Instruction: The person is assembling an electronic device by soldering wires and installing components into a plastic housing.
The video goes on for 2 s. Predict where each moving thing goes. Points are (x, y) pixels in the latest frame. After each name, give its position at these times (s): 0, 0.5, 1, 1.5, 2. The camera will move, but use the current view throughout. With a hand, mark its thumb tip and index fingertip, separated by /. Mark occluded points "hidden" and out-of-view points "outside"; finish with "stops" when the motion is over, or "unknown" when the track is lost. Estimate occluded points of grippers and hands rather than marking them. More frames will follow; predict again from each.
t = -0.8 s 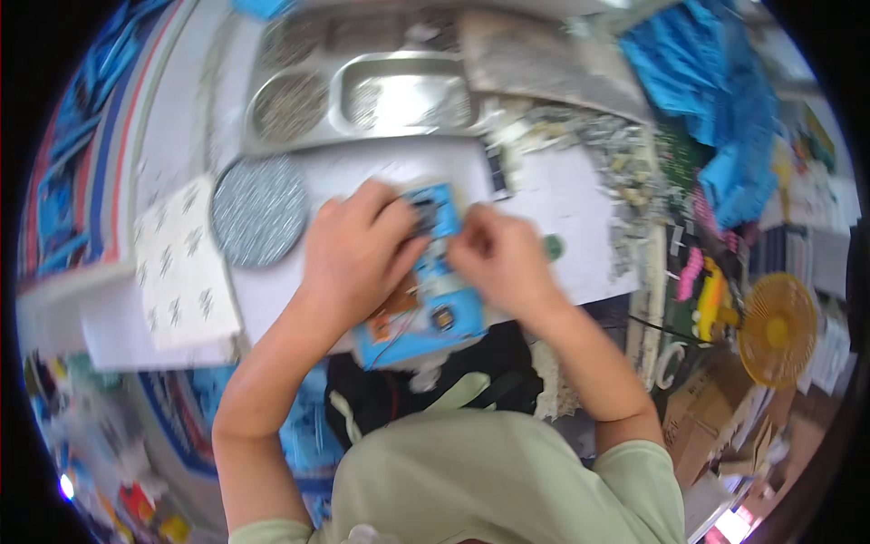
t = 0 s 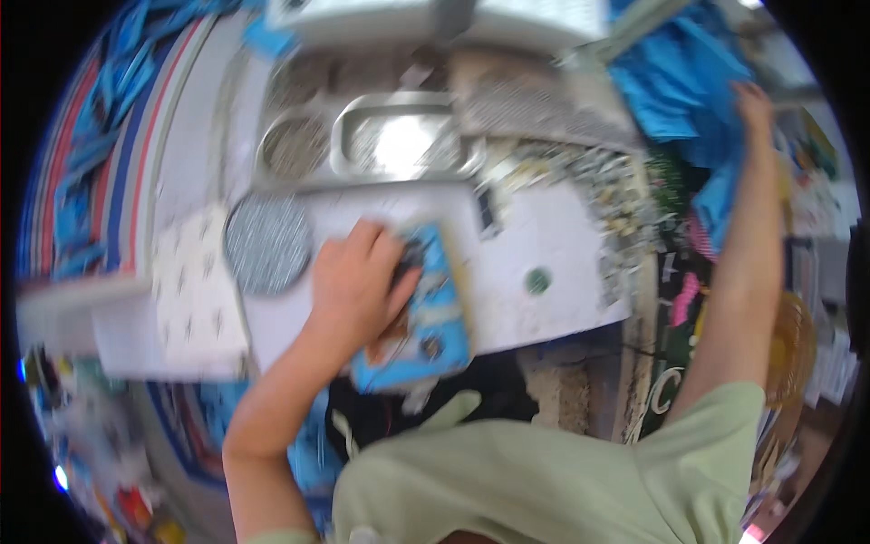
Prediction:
blue plastic back cover: hidden (738, 114) (339, 190) (415, 289) (402, 301)
left hand: (408, 274)/(391, 259) (400, 269)/(391, 236) (312, 231)/(345, 214) (386, 323)/(341, 253) (380, 335)/(343, 278)
right hand: (726, 76)/(734, 74) (746, 125)/(747, 124) (438, 249)/(451, 182) (480, 338)/(487, 287) (470, 343)/(462, 286)

